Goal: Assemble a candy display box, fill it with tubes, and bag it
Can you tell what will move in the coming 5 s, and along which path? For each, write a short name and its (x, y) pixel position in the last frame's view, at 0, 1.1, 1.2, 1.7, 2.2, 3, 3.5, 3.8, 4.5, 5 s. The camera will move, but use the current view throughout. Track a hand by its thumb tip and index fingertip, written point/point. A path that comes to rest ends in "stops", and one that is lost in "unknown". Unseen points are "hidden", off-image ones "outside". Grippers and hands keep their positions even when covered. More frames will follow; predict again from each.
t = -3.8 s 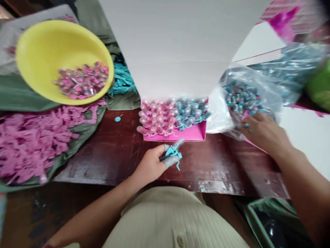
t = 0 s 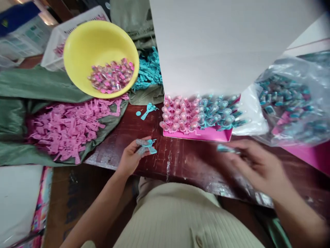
teal plastic toy handle: (149, 146) (197, 169) (194, 165) (209, 161) (213, 162) (196, 153) (207, 156) (207, 169) (203, 150) (212, 150)
clear candy tube with teal cap: hidden (229, 154) (235, 150) (227, 159) (230, 160) (203, 143) (218, 147) (224, 167) (214, 141) (233, 149)
clear candy tube with teal cap: hidden hidden hidden hidden hidden (292, 104) (234, 164) (225, 171) (222, 151) (234, 152)
left hand: (147, 147)/(148, 143) (207, 174)/(205, 159) (204, 173)/(202, 160) (212, 165)/(217, 171) (201, 163)/(209, 164) (208, 160)/(204, 158) (216, 167)/(210, 166) (201, 169)/(206, 169) (208, 158)/(208, 152) (205, 158)/(202, 144)

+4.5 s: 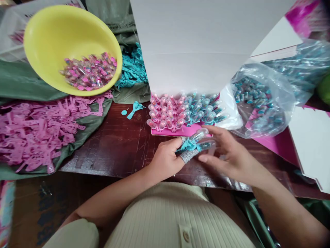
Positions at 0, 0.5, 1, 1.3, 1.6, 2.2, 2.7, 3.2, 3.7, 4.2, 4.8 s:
teal plastic toy handle: (189, 145) (198, 145) (191, 128) (193, 128) (190, 127) (193, 127) stops
clear candy tube with teal cap: (199, 136) (215, 142) (197, 126) (190, 126) stops
clear candy tube with teal cap: (206, 145) (216, 144) (206, 127) (204, 127) (203, 126) (200, 125) stops
teal plastic toy handle: (135, 109) (135, 109) (135, 109) (135, 109) (136, 105) (132, 124) (201, 152) (196, 149) (201, 148) (194, 152) (190, 150)
clear candy tube with teal cap: hidden hidden hidden hidden hidden (255, 99) (219, 146) (209, 144) (209, 140) (203, 144) (202, 144)
clear candy tube with teal cap: hidden hidden hidden hidden hidden hidden (236, 162) (221, 160) (217, 150) (210, 153) (206, 155)
left hand: (194, 153)/(194, 147) (191, 152)/(188, 139) (181, 131)/(184, 131) (143, 105)/(139, 96) (139, 107)/(132, 102) (141, 130)/(138, 117) (203, 155)/(208, 154) (193, 151)/(202, 151) (216, 157)/(211, 152) (201, 160)/(200, 154) (193, 157)/(194, 155)
right hand: (204, 158)/(201, 131) (209, 151)/(204, 140) (199, 131)/(205, 132) (193, 127)/(195, 128) (199, 123)/(199, 119) (251, 100)/(256, 96) (222, 153)/(221, 143) (210, 147)/(211, 143) (226, 138)/(218, 141) (216, 151)/(213, 146) (208, 159)/(203, 154)

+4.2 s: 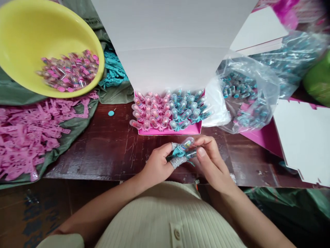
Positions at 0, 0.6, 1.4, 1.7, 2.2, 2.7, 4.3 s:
pink candy display box: (169, 101) (169, 101) (169, 101) (169, 101) (169, 101) (169, 101) (181, 122)
teal plastic toy handle: (179, 152) (175, 150) (215, 147) (205, 127) (193, 128) (196, 125) hidden
clear candy tube with teal cap: (188, 143) (186, 143) (239, 144) (220, 125) (197, 126) (198, 122) hidden
clear candy tube with teal cap: (192, 154) (190, 154) (239, 147) (221, 128) (208, 127) (210, 122) hidden
left hand: (186, 160)/(185, 154) (178, 157)/(178, 155) (198, 162)/(193, 158) (177, 132)/(189, 126) (175, 130)/(184, 125) (116, 88)/(121, 81) (115, 85)/(128, 94)
right hand: (198, 151)/(195, 146) (191, 159)/(188, 154) (217, 154)/(221, 143) (204, 132)/(208, 124) (197, 132)/(200, 124) (200, 128)/(207, 118) unknown

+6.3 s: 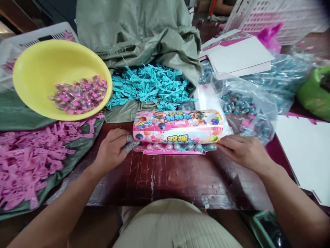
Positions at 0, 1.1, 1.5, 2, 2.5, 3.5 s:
pink candy display box: (177, 132) (177, 138) (175, 138) (173, 140) (173, 136) (181, 134)
left hand: (133, 144)/(136, 143) (140, 157)/(143, 158) (145, 127)/(147, 106) (157, 137)/(171, 132) (164, 141)/(180, 138) (193, 160)/(193, 145)
right hand: (218, 146)/(217, 144) (215, 151)/(217, 155) (213, 121)/(210, 99) (181, 142)/(178, 115) (231, 123)/(238, 96) (205, 137)/(200, 111)

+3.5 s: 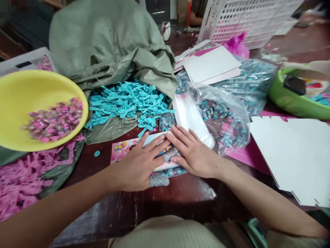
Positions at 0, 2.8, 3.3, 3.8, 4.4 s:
pink candy display box: (152, 157) (145, 191) (145, 191) (156, 162) (163, 220)
clear plastic bag: (190, 121) hidden outside (166, 217) outside

